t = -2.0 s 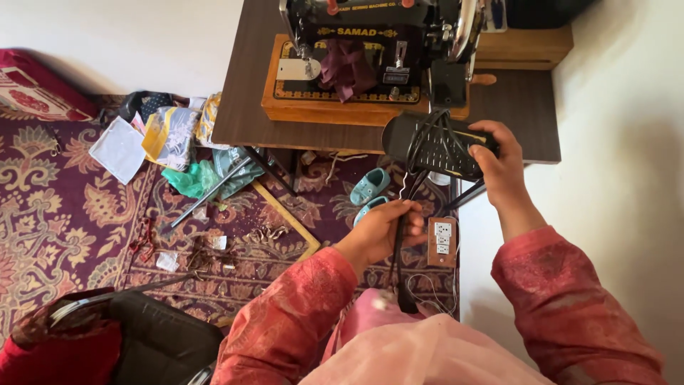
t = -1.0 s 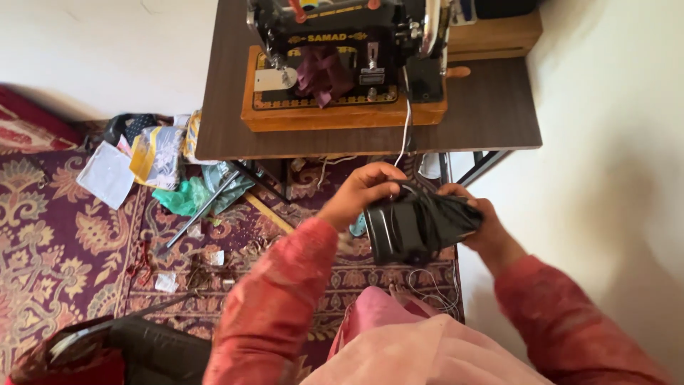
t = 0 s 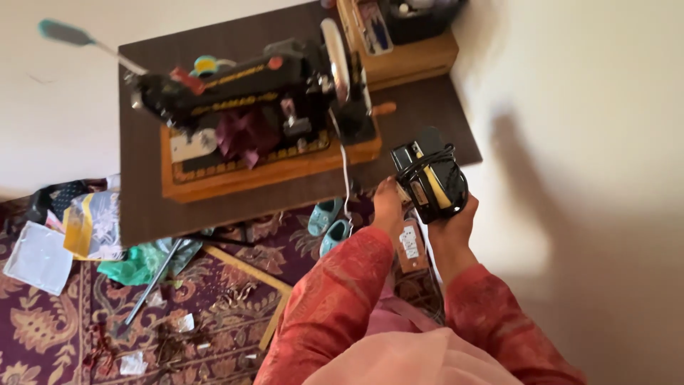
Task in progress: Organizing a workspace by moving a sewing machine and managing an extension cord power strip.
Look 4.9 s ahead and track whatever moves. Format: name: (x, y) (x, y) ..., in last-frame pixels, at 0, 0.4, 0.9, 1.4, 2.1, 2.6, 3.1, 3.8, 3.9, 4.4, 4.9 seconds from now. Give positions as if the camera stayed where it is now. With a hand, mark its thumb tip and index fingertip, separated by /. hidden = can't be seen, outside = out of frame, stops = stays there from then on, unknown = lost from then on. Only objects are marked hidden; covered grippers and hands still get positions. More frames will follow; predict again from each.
black foot pedal with cord: (430, 176) (411, 138) (398, 118) (388, 110) stops
left hand: (391, 176)/(398, 172) (388, 159)/(389, 155) (392, 161)/(394, 159) (386, 188)/(380, 181) (313, 236)/(320, 234) (307, 247)/(313, 246) (310, 262)/(317, 262) (353, 371)/(359, 368) (355, 379)/(361, 376) (353, 352)/(359, 350) (354, 330)/(358, 329)
right hand: (466, 187)/(449, 174) (443, 142)/(433, 137) (422, 127)/(417, 132) (425, 127)/(421, 134) (415, 226)/(409, 221) (417, 309)/(413, 302) (415, 368)/(413, 361) outside outside outside outside

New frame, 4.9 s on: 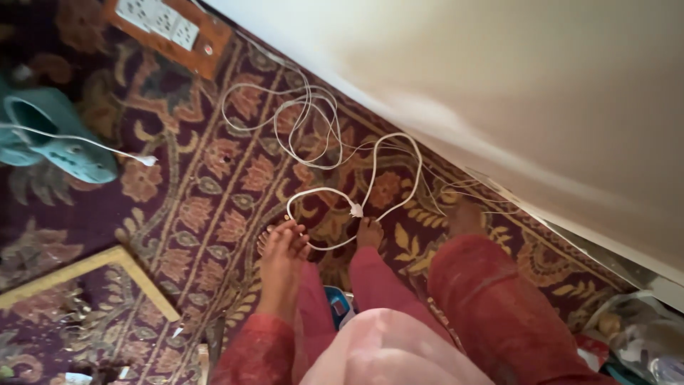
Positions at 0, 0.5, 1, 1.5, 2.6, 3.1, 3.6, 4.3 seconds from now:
wooden power strip with white cord: (168, 26) (168, 26) (168, 26) (168, 26) (241, 49) outside outside outside
left hand: (285, 232)/(291, 223) (286, 216)/(292, 210) (286, 219)/(294, 213) (282, 232)/(289, 225) (254, 258)/(259, 245) outside/(210, 363) outside outside
right hand: (452, 195)/(450, 199) (465, 174)/(464, 176) (414, 164)/(416, 166) (374, 129)/(383, 112) (288, 74)/(294, 67) (390, 237)/(350, 203) unknown

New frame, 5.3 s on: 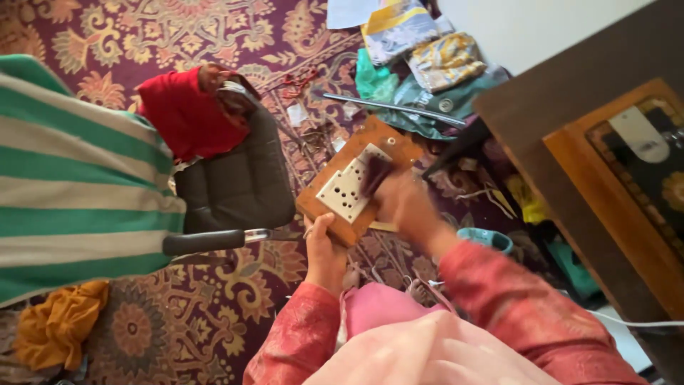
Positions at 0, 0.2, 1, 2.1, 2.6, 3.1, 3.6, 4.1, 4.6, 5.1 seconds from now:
wooden power strip with white cord: (358, 180) (342, 192) (342, 203) (342, 179) (359, 165) (338, 176) (345, 180) (349, 187) (359, 174) (371, 158)
maroon cloth: (375, 174) (351, 131) (286, 165) (301, 156) (271, 167) (354, 143) (344, 153) (388, 113) (430, 112) (423, 154)
left hand: (330, 217)/(314, 199) (320, 222)/(304, 202) (306, 234)/(293, 210) (306, 216)/(292, 195) (281, 213)/(302, 194) (285, 209)/(305, 194) (292, 212)/(305, 195) (296, 216)/(311, 202) (307, 205)/(326, 193) (325, 192)/(344, 181)
right hand: (389, 196)/(387, 192) (361, 163)/(351, 160) (322, 188)/(315, 183) (318, 198)/(317, 194) (295, 216)/(288, 204) (379, 166)/(378, 158) (362, 196)/(356, 189) (396, 142)/(394, 135) (441, 122)/(441, 112) (423, 183)/(420, 176)

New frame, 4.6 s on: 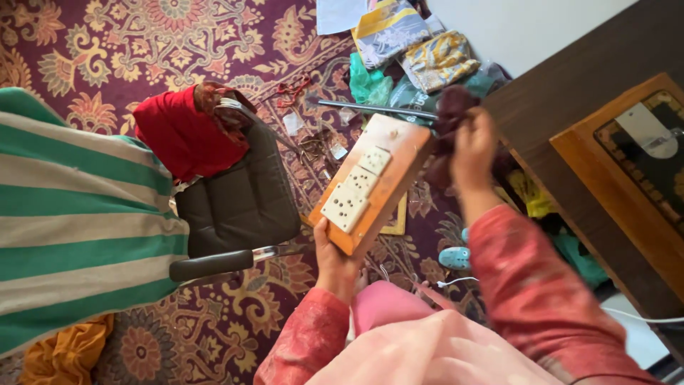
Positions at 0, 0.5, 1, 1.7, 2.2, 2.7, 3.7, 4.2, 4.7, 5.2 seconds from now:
wooden power strip with white cord: (371, 182) (384, 164) (393, 206) (393, 179) (400, 208) (401, 163) (400, 142) (393, 146) (397, 160) (404, 169)
maroon cloth: (451, 120) (434, 169) (450, 149) (498, 149) (401, 185) (485, 174) (411, 227) (445, 198) (413, 205) (427, 243)
left hand: (323, 219)/(341, 205) (340, 204)/(358, 191) (342, 218)/(361, 205) (369, 223)/(356, 201) (387, 240)/(378, 210) (362, 201)/(380, 187) (367, 195)/(379, 180) (371, 200)/(391, 192) (376, 211)/(395, 201) (374, 211)/(394, 206)
right hand: (457, 127)/(456, 117) (442, 189)/(438, 183) (475, 156)/(474, 150) (518, 131)/(516, 123) (418, 199)/(411, 192) (517, 156)/(514, 144) (433, 206)/(433, 194) (478, 180)/(474, 166) (437, 188)/(434, 168) (443, 216)/(439, 205)

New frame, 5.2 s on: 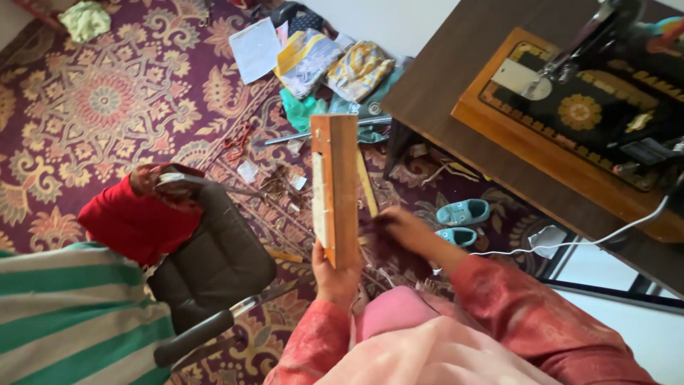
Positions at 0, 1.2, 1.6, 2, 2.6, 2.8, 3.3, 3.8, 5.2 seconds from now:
wooden power strip with white cord: (335, 190) (360, 182) (421, 172) (527, 198) (597, 316) (575, 333) (572, 345) (576, 312) outside
maroon cloth: (393, 246) (445, 66) (473, 75) stops
left hand: (319, 238)/(336, 227) (328, 231)/(340, 215) (372, 220)/(382, 210) (433, 269)/(437, 238) (453, 244)/(461, 233) (517, 248)/(516, 228) (514, 271)/(502, 270) (503, 261)/(500, 261) (545, 353)/(545, 348)
right hand: (389, 220)/(383, 211) (440, 93)/(433, 92) (421, 207)/(434, 178) (536, 236)/(542, 205) (661, 338)/(629, 293) (623, 337)/(592, 301) outside/(608, 315) (613, 384)/(578, 330) outside

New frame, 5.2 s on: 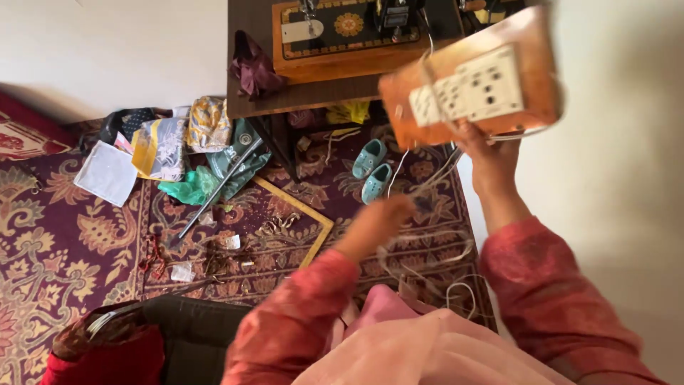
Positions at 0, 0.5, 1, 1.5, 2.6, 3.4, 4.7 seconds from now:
wooden power strip with white cord: (470, 83) (405, 158) (397, 183) (409, 160) (473, 132) (511, 104) (495, 129)
left hand: (410, 212)/(411, 209) (375, 177)/(362, 171) (354, 152)/(341, 151) (337, 140)/(336, 145) (395, 199)/(404, 200) (370, 201)/(377, 206) (348, 173)/(360, 175)
right hand: (463, 127)/(476, 106) (414, 193)/(419, 168) (434, 187)/(417, 174) (447, 166)/(428, 161) (447, 138)/(438, 129) (470, 116)/(468, 111) (480, 137)/(466, 130)

